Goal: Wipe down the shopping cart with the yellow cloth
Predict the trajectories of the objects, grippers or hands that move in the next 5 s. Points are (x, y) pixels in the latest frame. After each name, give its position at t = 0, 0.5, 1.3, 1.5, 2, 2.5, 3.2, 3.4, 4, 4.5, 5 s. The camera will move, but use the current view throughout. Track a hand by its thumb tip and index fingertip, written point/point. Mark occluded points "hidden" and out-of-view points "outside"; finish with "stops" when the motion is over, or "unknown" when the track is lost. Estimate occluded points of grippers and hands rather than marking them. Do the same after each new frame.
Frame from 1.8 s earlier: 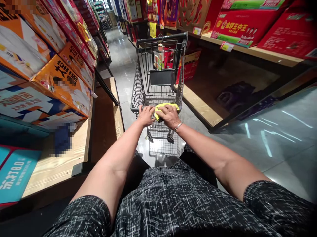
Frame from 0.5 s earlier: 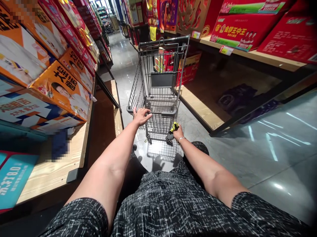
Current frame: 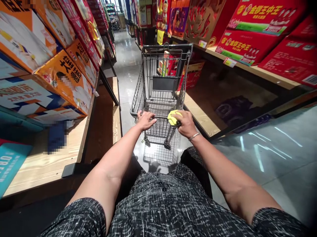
metal wire shopping cart: (161, 90) (155, 91) (153, 93) (149, 92) (147, 94) (145, 94) (145, 94) (147, 92) stops
yellow cloth: (173, 117) (177, 103) (151, 118) (138, 119) (135, 123) (139, 135) (136, 129) (138, 130) (143, 111) (142, 129) (139, 110)
left hand: (156, 120)/(156, 118) (151, 121)/(151, 122) (135, 110)/(132, 117) (133, 116)/(133, 121) (128, 117)/(127, 123) (120, 120)/(127, 115) (117, 121)/(124, 115) stops
right hand: (178, 122)/(172, 115) (179, 104)/(174, 102) (156, 118)/(151, 117) (145, 119)/(140, 117) (137, 129)/(132, 126) (140, 137)/(136, 138) (138, 131)/(135, 131) (140, 133)/(136, 134) (141, 116)/(140, 114) (145, 130)/(141, 130) (142, 111)/(138, 109)

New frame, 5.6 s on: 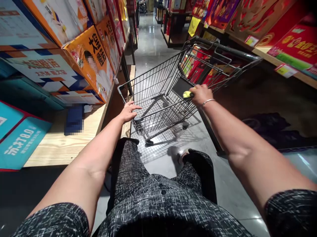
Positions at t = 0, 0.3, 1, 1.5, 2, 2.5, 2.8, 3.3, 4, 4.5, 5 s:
metal wire shopping cart: (176, 90) (176, 90) (177, 90) (177, 89) (178, 86) (176, 87) (176, 86) (181, 88) (181, 90) (186, 101) (185, 102)
yellow cloth: (187, 95) (180, 98) (166, 103) (148, 111) (160, 120) (154, 123) (157, 121) (161, 105) (192, 95) (166, 108) (201, 108)
left hand: (134, 115)/(141, 109) (133, 113)/(139, 104) (140, 119)/(144, 113) (133, 118)/(140, 111) (135, 115)/(138, 111) (138, 113)/(138, 110) (137, 113)/(137, 109) (155, 113)/(157, 103) (151, 113)/(155, 106) (159, 117)/(161, 105) (159, 117)/(161, 107)
right hand: (193, 98)/(188, 94) (186, 99)/(182, 97) (170, 108)/(165, 101) (149, 116)/(143, 114) (161, 122)/(157, 120) (156, 126)/(151, 125) (157, 124)/(153, 123) (165, 107)/(160, 100) (198, 95)/(194, 96) (172, 107)/(170, 106) (208, 109)/(204, 106)

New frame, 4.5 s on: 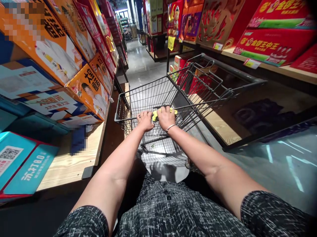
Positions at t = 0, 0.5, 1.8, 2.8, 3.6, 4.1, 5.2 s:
metal wire shopping cart: (172, 105) (171, 107) (169, 106) (166, 105) (167, 104) stops
yellow cloth: (157, 115) (186, 109) (175, 110) (167, 134) (184, 124) (181, 125) (223, 90)
left hand: (152, 124)/(152, 113) (152, 124)/(153, 115) (158, 120)/(161, 110) (159, 109)/(161, 109) (159, 110)/(161, 109) (160, 118)/(160, 108) (164, 114)/(170, 108)
right hand: (161, 113)/(160, 113) (191, 109)/(188, 107) (181, 113)/(176, 104) (166, 138)/(163, 138) (185, 128)/(183, 125) (185, 128)/(180, 124) (227, 90)/(223, 92)

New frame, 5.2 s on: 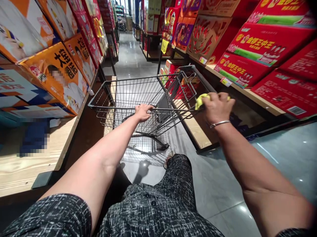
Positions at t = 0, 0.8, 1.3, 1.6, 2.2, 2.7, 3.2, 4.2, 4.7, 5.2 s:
metal wire shopping cart: (154, 107) (150, 107) (149, 107) (148, 107) (147, 108) (146, 112) (143, 115) (136, 116) (137, 114) (136, 110)
yellow cloth: (202, 101) (162, 126) (184, 118) (209, 109) (183, 110) (210, 112) (195, 125) (189, 99) (186, 90) hidden
left hand: (148, 115)/(155, 110) (156, 114)/(163, 110) (151, 114)/(162, 110) (150, 117)/(161, 109) (153, 117)/(160, 112) (148, 122)/(153, 118) (145, 121)/(143, 123) (140, 120)/(140, 125) (136, 118)/(136, 123) (128, 112)/(131, 110)
right hand: (206, 102)/(202, 102) (158, 131)/(154, 130) (183, 123)/(178, 119) (209, 115)/(206, 106) (183, 115)/(179, 114) (212, 118)/(209, 117) (196, 128)/(195, 128) (177, 96)/(176, 94) (185, 91)/(187, 90) unknown

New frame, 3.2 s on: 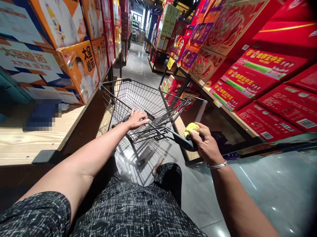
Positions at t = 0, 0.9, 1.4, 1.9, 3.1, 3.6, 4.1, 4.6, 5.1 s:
metal wire shopping cart: (148, 115) (142, 115) (142, 114) (142, 110) hidden (145, 108) (145, 106) (143, 105) (139, 103)
yellow cloth: (192, 130) (188, 109) (187, 102) hidden (178, 111) (175, 110) (146, 115) (152, 114) (156, 113)
left hand: (149, 121)/(146, 122) (144, 119)/(143, 124) (141, 117)/(139, 121) (134, 110)/(137, 109) unknown
right hand: (193, 132)/(191, 133) (178, 105)/(178, 104) (185, 103)/(188, 102) unknown

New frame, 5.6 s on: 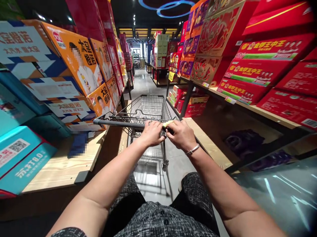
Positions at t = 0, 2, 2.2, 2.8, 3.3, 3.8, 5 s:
metal wire shopping cart: (149, 118) (148, 123) (147, 123) (162, 128) (175, 138) (182, 139) (176, 138)
yellow cloth: (167, 124) (174, 123) (170, 126) (159, 132) (146, 131) (156, 140) (149, 117)
left hand: (164, 136)/(165, 126) (175, 141)/(166, 135) (167, 138)/(160, 138) (143, 127)/(138, 135) (134, 125)/(124, 131) (131, 122)/(122, 124) (138, 121)/(139, 119)
right hand: (169, 130)/(167, 128) (174, 119)/(177, 121) (171, 122)/(174, 124) (161, 132)/(163, 132) (145, 133)/(145, 130) (159, 147)/(155, 148) (153, 112)/(153, 116)

